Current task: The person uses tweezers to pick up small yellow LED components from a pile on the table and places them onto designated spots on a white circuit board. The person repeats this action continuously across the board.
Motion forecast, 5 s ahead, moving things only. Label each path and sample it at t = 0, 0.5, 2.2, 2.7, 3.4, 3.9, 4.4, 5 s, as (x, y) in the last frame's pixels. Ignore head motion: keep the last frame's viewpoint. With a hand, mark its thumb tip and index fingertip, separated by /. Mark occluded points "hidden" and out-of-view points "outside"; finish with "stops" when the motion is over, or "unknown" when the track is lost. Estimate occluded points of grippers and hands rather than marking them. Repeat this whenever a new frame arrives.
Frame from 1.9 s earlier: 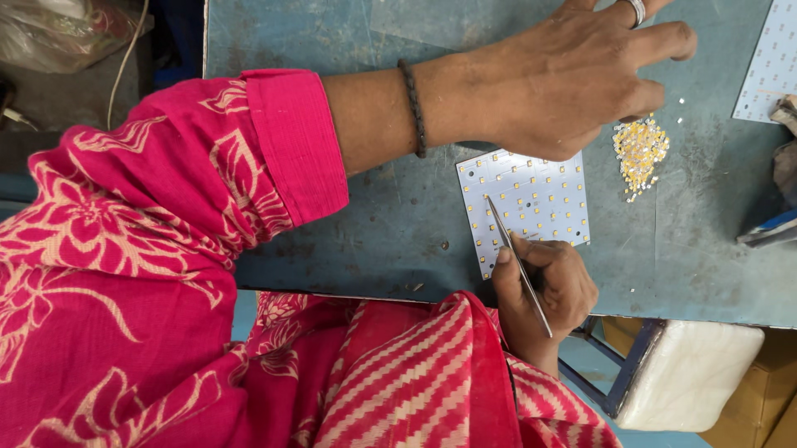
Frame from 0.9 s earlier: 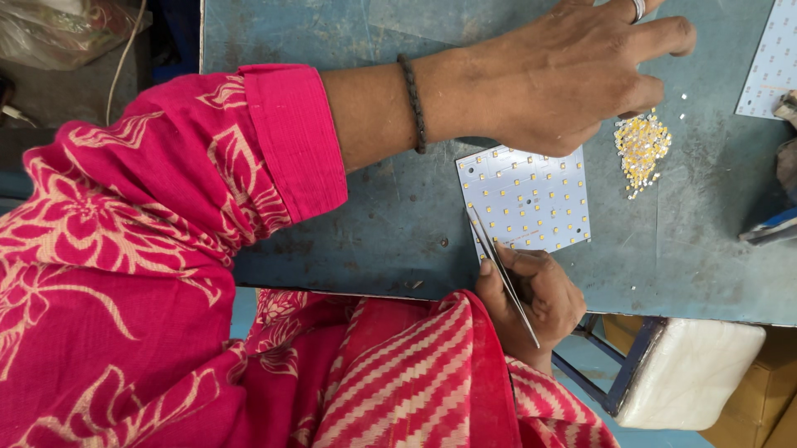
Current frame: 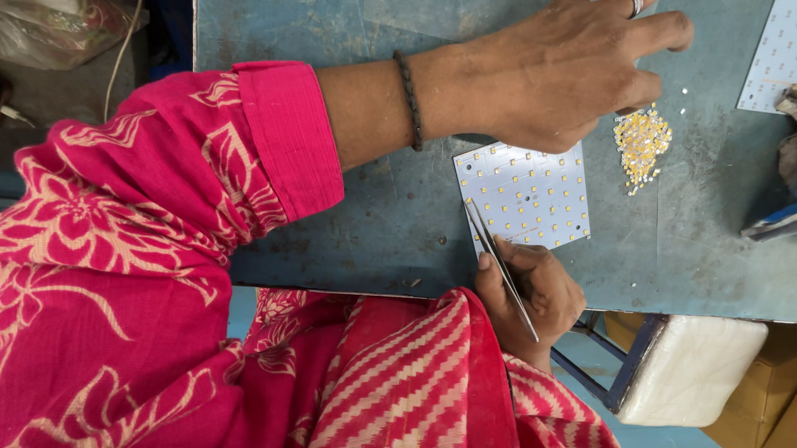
metal tweezers: (502, 270) (503, 273) hidden outside (555, 256) (558, 270) stops
checked cloth rag: (783, 179) (783, 179) hidden hidden (322, 179) (316, 191) stops
left hand: (594, 101)/(618, 102) (594, 104)/(615, 101) outside unknown
right hand: (486, 249)/(505, 250) (489, 251)/(507, 255) outside (783, 79)/(790, 90) (541, 237)/(558, 248) (537, 243)/(560, 254) (534, 246)/(560, 258) (535, 246)/(561, 260)

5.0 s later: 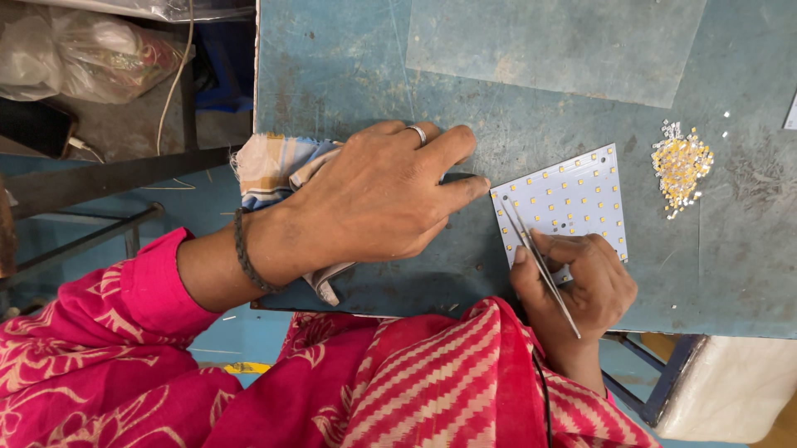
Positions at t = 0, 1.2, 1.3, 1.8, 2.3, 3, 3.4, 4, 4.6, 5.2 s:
metal tweezers: (542, 268) (535, 265) (535, 265) (539, 284) (536, 285) (541, 283) (535, 281) (536, 284) (553, 274) (552, 276)
right hand: (520, 241)/(545, 255) (515, 239)/(537, 252) (516, 241)/(538, 253) (522, 257)/(544, 272) (517, 260)/(540, 270) (522, 255)/(545, 266) (515, 255)/(537, 265) (516, 256)/(538, 266) (534, 248)/(558, 265) (535, 249)/(558, 266)

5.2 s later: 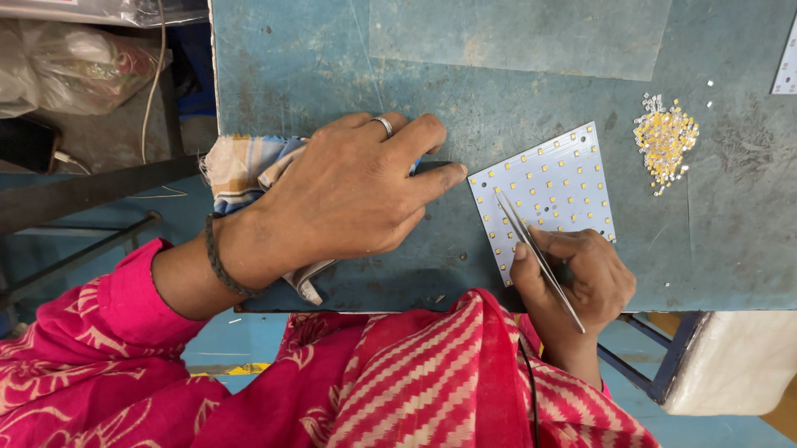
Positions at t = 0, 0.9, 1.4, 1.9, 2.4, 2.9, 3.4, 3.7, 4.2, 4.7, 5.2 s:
metal tweezers: (540, 261) (540, 261) (542, 260) (548, 263) (551, 272) (557, 273) (558, 271) (562, 268) (628, 293) (676, 280) (679, 273)
right hand: (522, 235)/(546, 251) (521, 235)/(545, 248) (520, 235)/(546, 248) (528, 235)/(550, 248) (534, 241)/(550, 252) (540, 240)/(558, 255) (543, 242)/(561, 253) (546, 238)/(563, 253) (614, 259)/(629, 266) (670, 257)/(677, 260) (669, 250)/(684, 257)

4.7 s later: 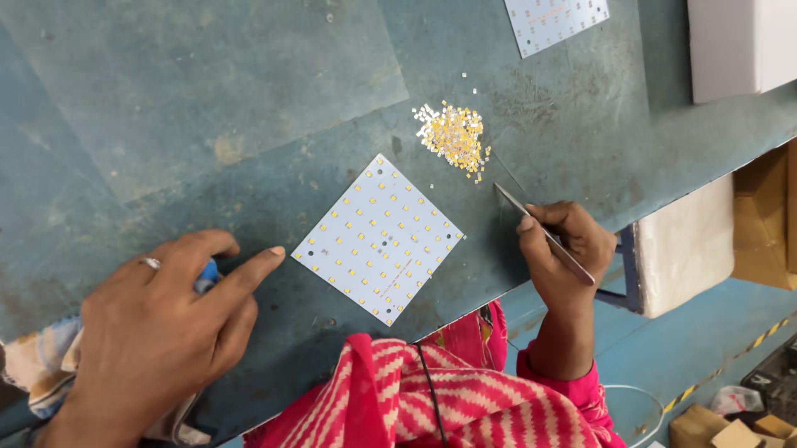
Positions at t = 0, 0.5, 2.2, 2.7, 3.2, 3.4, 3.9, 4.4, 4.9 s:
metal tweezers: (544, 233) (541, 226) hidden hidden hidden hidden (486, 258) (407, 292) (430, 269)
left hand: (246, 293)/(274, 257) (243, 294)/(269, 257) (255, 312)/(264, 270) (258, 311)/(265, 267) (258, 312)/(264, 268) (259, 311)/(266, 270) (260, 293)/(269, 258) stops

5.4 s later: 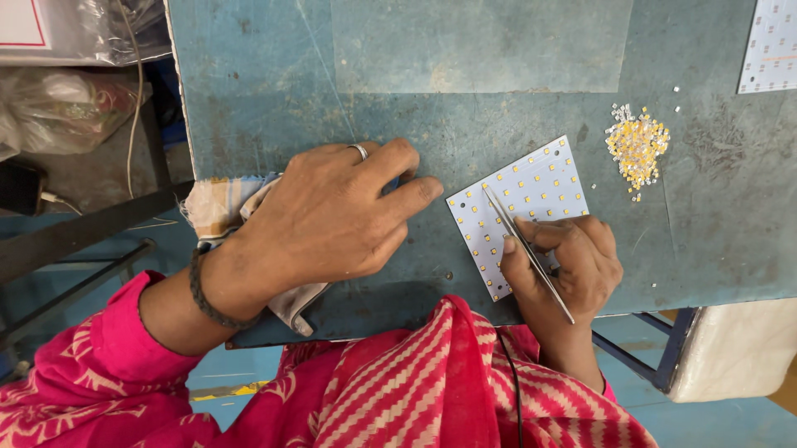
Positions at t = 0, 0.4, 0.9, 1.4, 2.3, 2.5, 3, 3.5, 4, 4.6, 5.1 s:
right hand: (508, 233)/(527, 236) (509, 236)/(528, 240) (511, 230)/(535, 242) (505, 236)/(526, 241) (525, 228)/(546, 241) (518, 226)/(542, 240) (517, 233)/(540, 244) (519, 239)/(544, 255) (516, 236)/(541, 252) (513, 243)/(535, 250) (512, 242)/(533, 249)

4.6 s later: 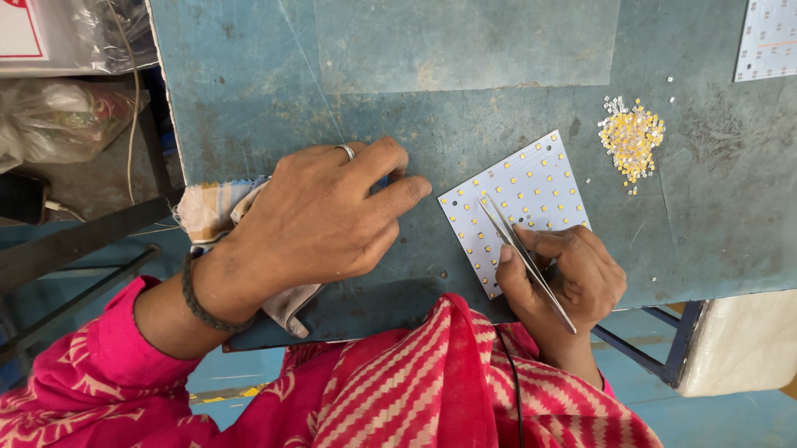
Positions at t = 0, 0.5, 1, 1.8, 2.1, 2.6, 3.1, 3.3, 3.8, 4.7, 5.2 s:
metal tweezers: (529, 264) (527, 261) (534, 243) (547, 233) (545, 240) (549, 242) (550, 253) (550, 248) (546, 245) (560, 228) (563, 229)
right hand: (508, 238)/(530, 244) (507, 238)/(529, 244) (513, 221)/(535, 236) (527, 213)/(551, 221) (523, 222)/(546, 230) (529, 219)/(553, 230) (529, 226)/(550, 237) (525, 221)/(553, 236) (525, 223)/(549, 235) (541, 205)/(563, 220) (543, 207)/(567, 222)

